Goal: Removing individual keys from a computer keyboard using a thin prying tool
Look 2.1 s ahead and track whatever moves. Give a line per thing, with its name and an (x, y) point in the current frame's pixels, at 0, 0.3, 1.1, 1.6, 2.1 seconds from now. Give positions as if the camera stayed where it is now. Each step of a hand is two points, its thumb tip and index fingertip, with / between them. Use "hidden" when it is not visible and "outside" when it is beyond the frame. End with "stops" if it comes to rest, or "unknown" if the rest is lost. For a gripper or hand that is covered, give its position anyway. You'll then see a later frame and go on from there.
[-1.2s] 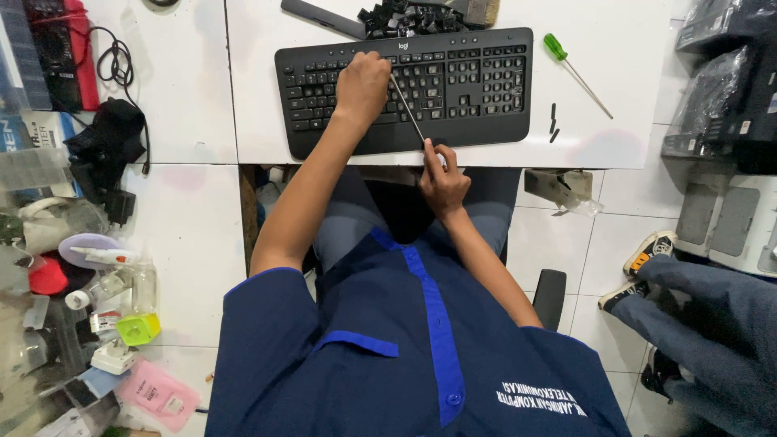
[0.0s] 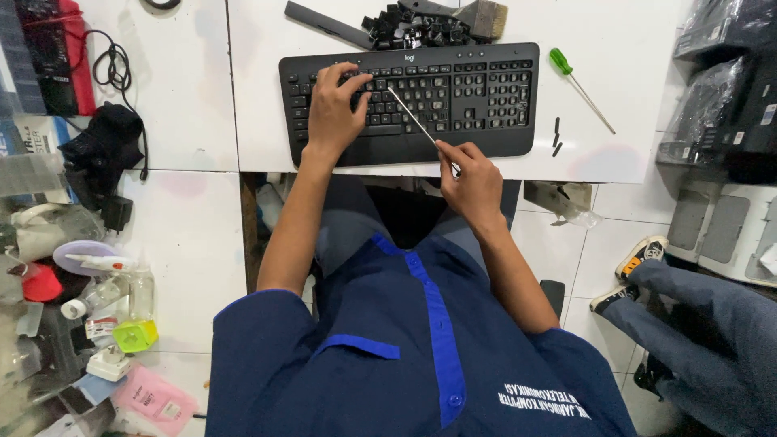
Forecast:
thin metal screwdriver with dark handle: (425, 131) (431, 146) (440, 145) (440, 160) (438, 161)
left hand: (367, 93)/(369, 78) (372, 125)/(370, 104) (387, 115)/(386, 96) (392, 123)/(393, 110) (392, 135)/(393, 118)
right hand: (442, 156)/(437, 142) (449, 168)/(445, 156) (461, 164)/(456, 155) (457, 176)/(452, 168) (456, 179)/(452, 171)

